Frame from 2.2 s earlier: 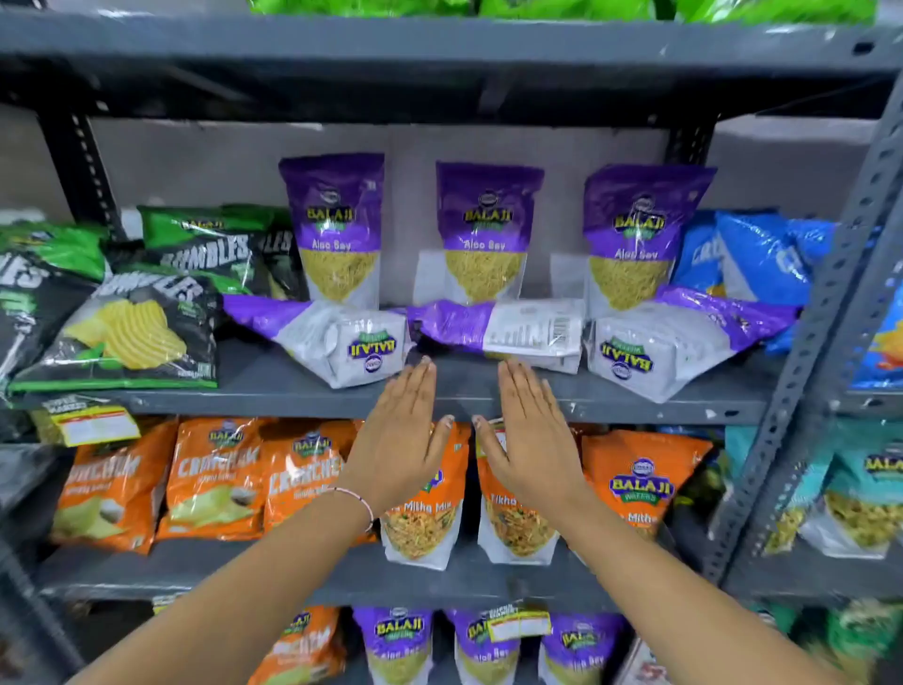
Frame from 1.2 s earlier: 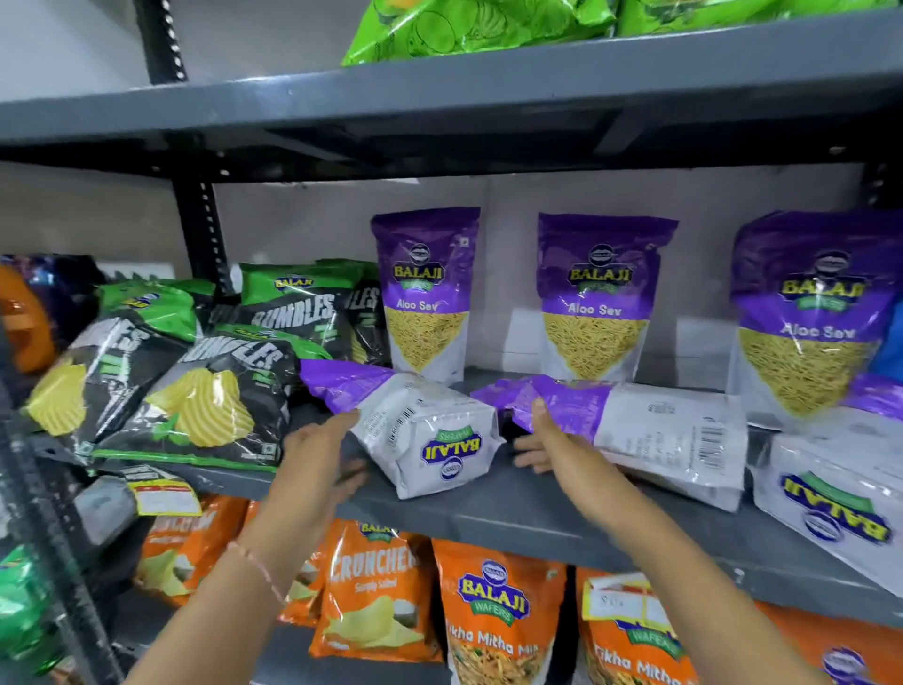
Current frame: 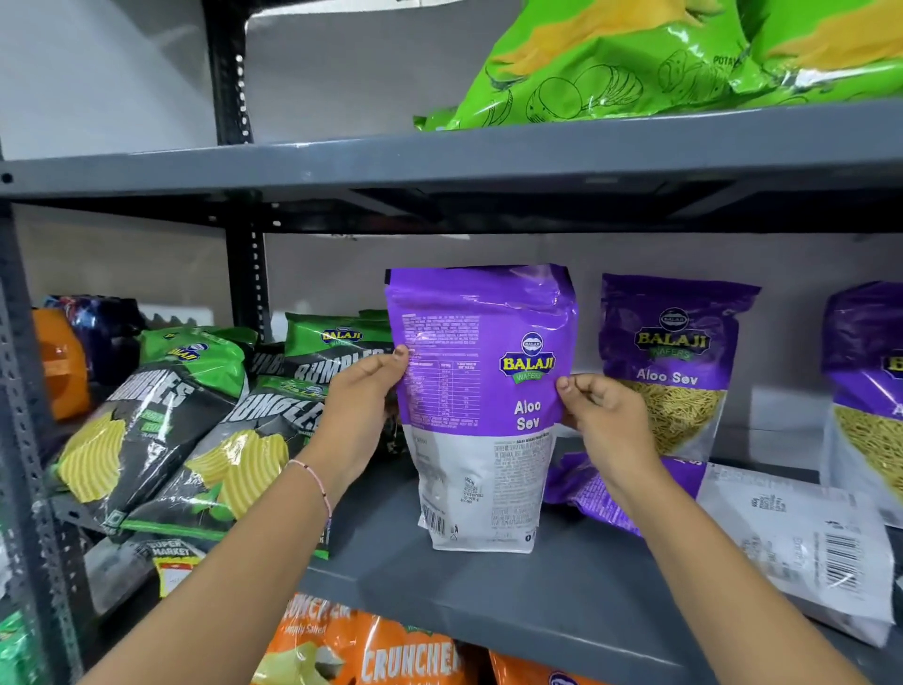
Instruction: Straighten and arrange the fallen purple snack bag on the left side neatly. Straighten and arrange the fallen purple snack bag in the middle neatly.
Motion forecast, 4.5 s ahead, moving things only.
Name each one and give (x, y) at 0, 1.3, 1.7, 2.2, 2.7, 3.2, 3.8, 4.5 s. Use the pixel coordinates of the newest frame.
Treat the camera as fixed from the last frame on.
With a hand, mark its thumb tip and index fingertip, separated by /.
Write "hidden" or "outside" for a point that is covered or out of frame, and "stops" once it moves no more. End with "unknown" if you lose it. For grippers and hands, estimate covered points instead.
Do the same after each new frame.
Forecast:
purple Aloo Sev snack bag: (480, 407) (478, 397) (479, 415) (486, 417) (491, 434) stops
purple Aloo Sev snack bag: (741, 527) (741, 527) (741, 527) (741, 527) (718, 527) (750, 434) (753, 434) (712, 428)
left hand: (408, 354)/(421, 367) (420, 447)/(436, 439) (417, 463)/(443, 464) (413, 463)/(413, 450) (737, 568)/(741, 564) (711, 467)/(721, 412) (716, 477)/(691, 463) (633, 427)/(642, 454)
right hand: (559, 385)/(548, 393) (487, 473)/(509, 428) (481, 510)/(520, 456) (508, 498)/(543, 455) (711, 453)/(736, 481) (792, 434)/(799, 464) (798, 463)/(764, 486) (731, 477)/(768, 445)

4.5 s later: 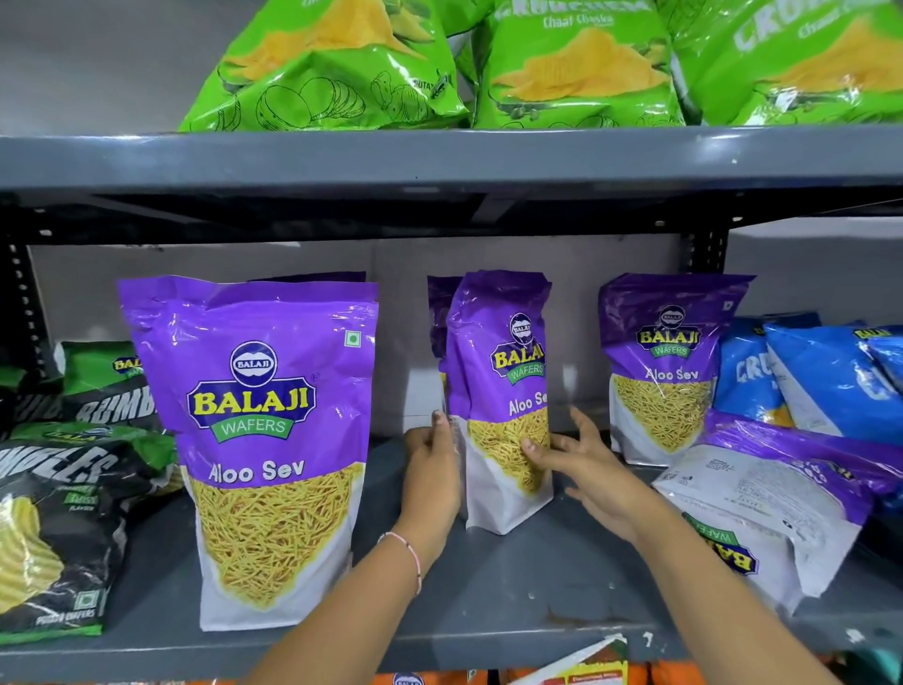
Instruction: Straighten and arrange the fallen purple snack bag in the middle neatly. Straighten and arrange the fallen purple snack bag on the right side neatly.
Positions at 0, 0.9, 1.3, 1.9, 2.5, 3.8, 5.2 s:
purple Aloo Sev snack bag: (501, 403) (518, 423) (561, 435) stops
purple Aloo Sev snack bag: (769, 506) (769, 506) (769, 506) (798, 511) (713, 402) (694, 395) (753, 418)
left hand: (440, 412)/(453, 435) (438, 444)/(466, 461) (576, 498)/(529, 415) (759, 481)/(709, 491) (710, 501)/(652, 421) (636, 421)/(640, 437) (670, 461)/(673, 450)
right hand: (518, 443)/(557, 409) (513, 543)/(549, 474) (675, 502)/(697, 477) (789, 502)/(788, 514) (758, 471)/(732, 432) (780, 406)/(730, 418) (767, 541)/(796, 493)

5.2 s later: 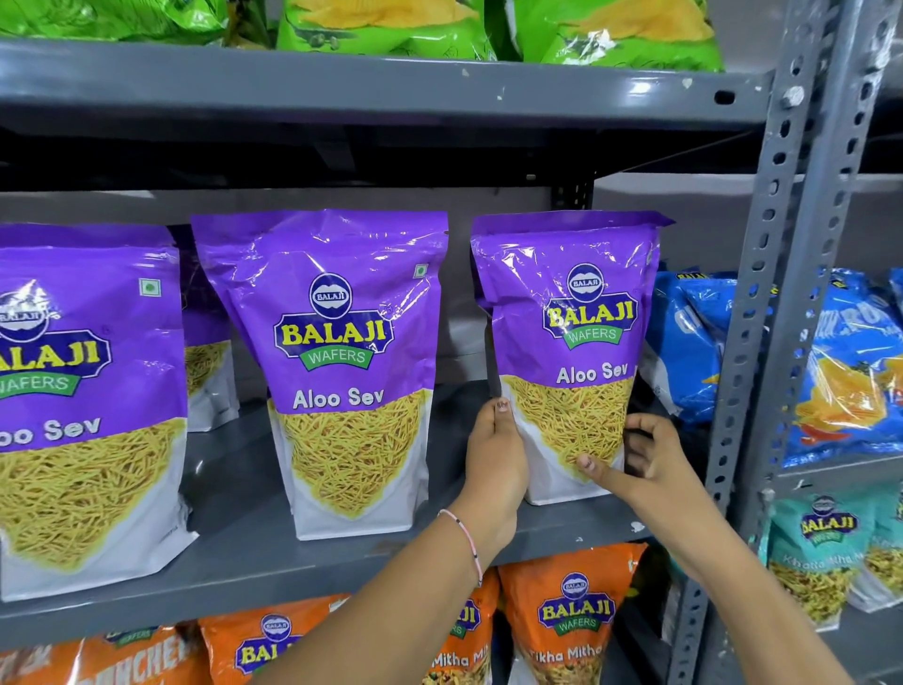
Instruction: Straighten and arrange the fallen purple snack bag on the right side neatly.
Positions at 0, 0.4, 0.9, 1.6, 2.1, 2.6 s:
purple Aloo Sev snack bag: (71, 410) (71, 410) (71, 410) (71, 410) (71, 408) (3, 410)
left hand: (504, 402)/(513, 392) (515, 413)/(480, 380) (346, 446)/(320, 433) outside (87, 498)/(42, 466) (411, 542)/(379, 446)
right hand: (577, 464)/(611, 422) (573, 442)/(628, 403) (374, 485)/(410, 407) (107, 537)/(174, 439) (126, 524)/(173, 451) (567, 444)/(619, 414)

